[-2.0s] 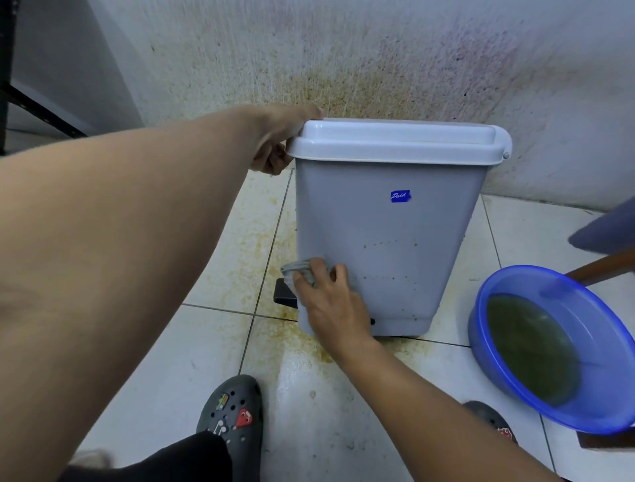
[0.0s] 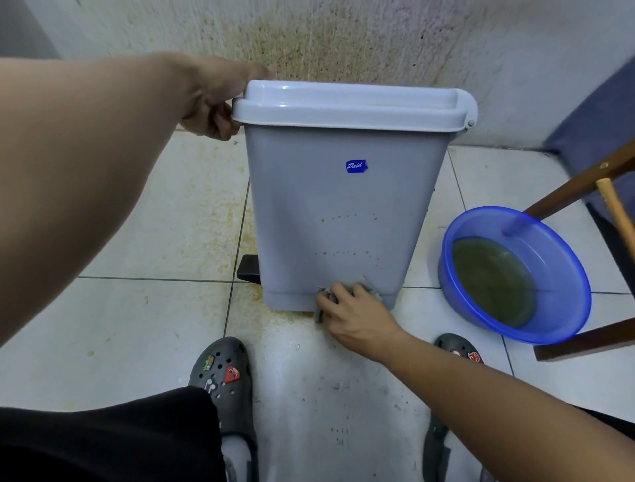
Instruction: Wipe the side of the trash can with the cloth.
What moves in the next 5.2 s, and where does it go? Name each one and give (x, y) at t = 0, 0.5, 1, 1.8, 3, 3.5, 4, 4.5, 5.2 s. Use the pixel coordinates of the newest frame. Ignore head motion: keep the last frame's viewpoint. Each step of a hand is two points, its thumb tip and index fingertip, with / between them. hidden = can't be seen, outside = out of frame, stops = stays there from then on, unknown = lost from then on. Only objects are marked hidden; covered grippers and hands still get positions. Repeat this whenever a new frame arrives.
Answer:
gray-green cloth: (342, 299) (383, 307) (409, 158) (383, 278) (334, 169) (314, 292) (420, 169) (245, 211) (333, 219)
right hand: (338, 310)/(343, 312) (411, 320)/(393, 312) (438, 187)/(415, 140) (405, 304)/(384, 275) (356, 202)/(334, 165) (337, 303)/(315, 288) (407, 187)/(436, 153) (267, 234)/(250, 201) (332, 255)/(336, 214)

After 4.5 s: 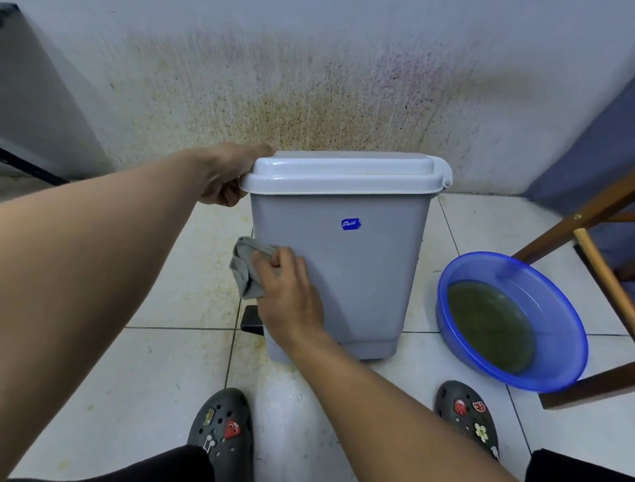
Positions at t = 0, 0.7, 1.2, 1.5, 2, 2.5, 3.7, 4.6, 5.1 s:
gray pedal trash can with white lid: (340, 250) (347, 247) (344, 247) (341, 247) (344, 248) (342, 249) (346, 246) (354, 262) (351, 254)
gray-green cloth: (251, 265) (333, 271) (357, 326) (389, 328) (334, 353) (392, 281) (309, 349) (386, 275) (397, 265)
left hand: (277, 150)/(254, 166) (281, 152)/(262, 167) (281, 154)/(262, 167) (280, 157)/(261, 167) (281, 154)/(262, 168) (280, 153)/(260, 166) (279, 156)/(262, 166) (292, 195)/(266, 189) (323, 221)/(286, 201)
right hand: (271, 287)/(256, 256) (332, 305)/(335, 266) (368, 356)/(361, 316) (391, 354)/(393, 327) (347, 368)/(338, 346) (403, 299)/(401, 272) (321, 364)/(305, 352) (385, 281)/(406, 263) (386, 263)/(398, 241)

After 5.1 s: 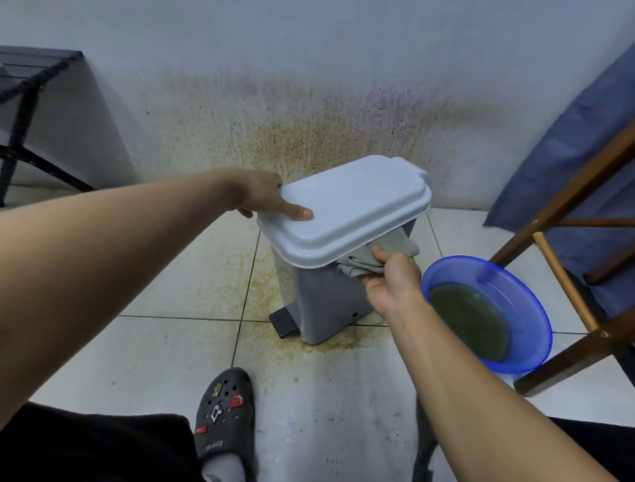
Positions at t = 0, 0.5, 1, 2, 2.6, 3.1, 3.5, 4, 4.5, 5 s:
gray pedal trash can with white lid: (339, 244) (344, 247) (348, 243) (330, 232) (325, 234) (326, 232) stops
gray-green cloth: (377, 254) (402, 266) (407, 256) (373, 185) (356, 194) (347, 209) (338, 294) (326, 183) (305, 254) (311, 247)
left hand: (317, 214)/(289, 203) (281, 251)/(320, 199) (308, 234)/(334, 186) (297, 164)/(331, 121) (328, 160)/(330, 134) (327, 158)/(328, 132) (328, 158)/(327, 134) (326, 135)/(331, 129) stops
right hand: (368, 252)/(379, 235) (401, 263)/(400, 252) (410, 252)/(411, 235) (370, 206)/(371, 185) (369, 221)/(355, 182) (367, 225)/(347, 191) (357, 311)/(331, 281) (347, 192)/(323, 171) (321, 255)/(301, 238) (333, 254)/(306, 233)

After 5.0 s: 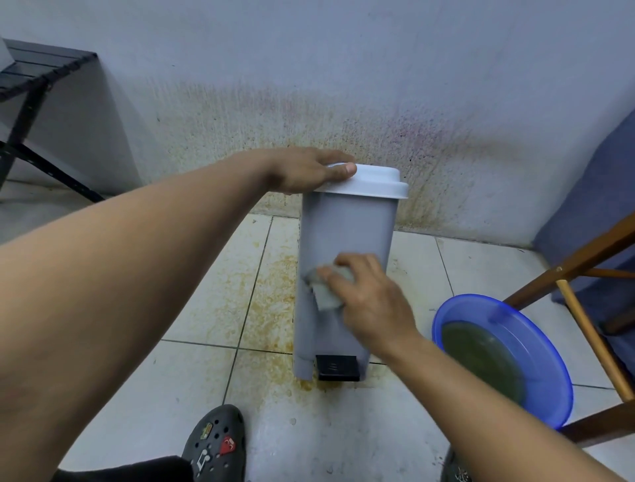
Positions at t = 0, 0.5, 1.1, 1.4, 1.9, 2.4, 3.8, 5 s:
gray-green cloth: (326, 286) (318, 233) (302, 295) (299, 349) (323, 229) (358, 273) (365, 400) (284, 366)
left hand: (355, 166)/(355, 161) (357, 172)/(355, 163) (358, 178)/(357, 162) (355, 179)/(358, 162) (352, 174)/(355, 159) (356, 179)/(354, 159) (356, 193)/(353, 158) (354, 192)/(350, 155)
right hand: (350, 296)/(322, 271) (344, 236)/(329, 205) (318, 297)/(305, 280) (308, 370)/(309, 363) (338, 239)/(322, 220) (373, 283)/(350, 259) (375, 418)/(358, 381) (289, 381)/(305, 341)

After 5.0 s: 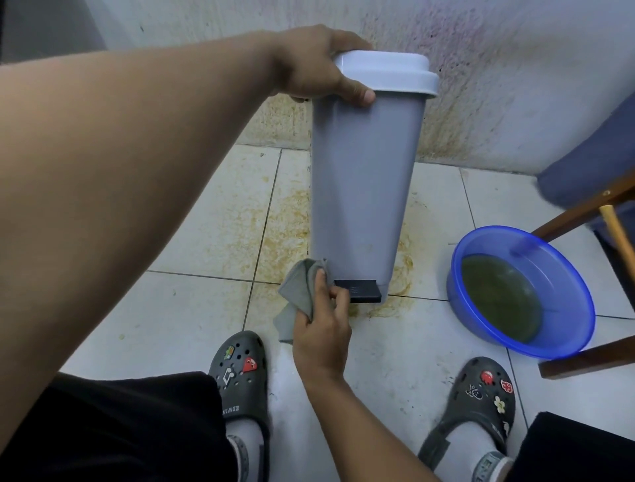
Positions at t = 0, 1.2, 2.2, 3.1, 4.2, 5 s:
gray pedal trash can with white lid: (365, 174) (368, 183) (365, 188) (361, 189) (365, 182) (365, 185)
gray-green cloth: (300, 293) (339, 301) (354, 299) (336, 295) (331, 294) (338, 323)
left hand: (376, 92)/(371, 47) (342, 105)/(376, 52) (357, 105)/(364, 67) (356, 98)/(365, 62) (363, 95)/(370, 43) (359, 93)/(368, 50)
right hand: (305, 307)/(320, 269) (356, 304)/(331, 289) (377, 308)/(351, 283) (352, 299)/(332, 281) (347, 287)/(328, 284) (344, 325)/(338, 327)

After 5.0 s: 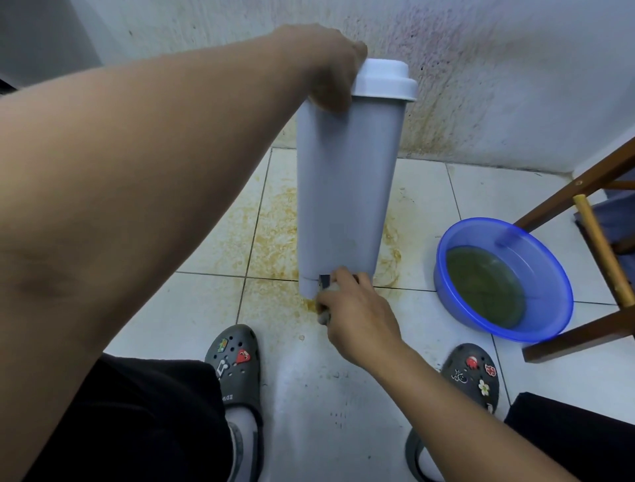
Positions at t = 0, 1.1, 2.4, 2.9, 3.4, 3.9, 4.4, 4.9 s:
gray pedal trash can with white lid: (347, 179) (348, 178) (345, 188) (345, 178) (346, 190) (344, 198) (349, 194) (348, 195)
gray-green cloth: (324, 311) (321, 291) (355, 152) (331, 234) (367, 244) (390, 186) (317, 197) (299, 157)
left hand: (338, 91)/(345, 50) (334, 93)/(345, 50) (379, 72)/(359, 71) (377, 70)/(356, 68) (376, 84)/(358, 75) (364, 96)/(360, 80) (364, 84)/(359, 74) (363, 92)/(360, 78)
right hand: (330, 312)/(325, 314) (333, 302)/(323, 284) (375, 162)/(358, 126) (354, 235)/(332, 218) (383, 259)/(368, 224) (405, 185)/(424, 154) (329, 206)/(328, 165) (320, 167)/(304, 117)

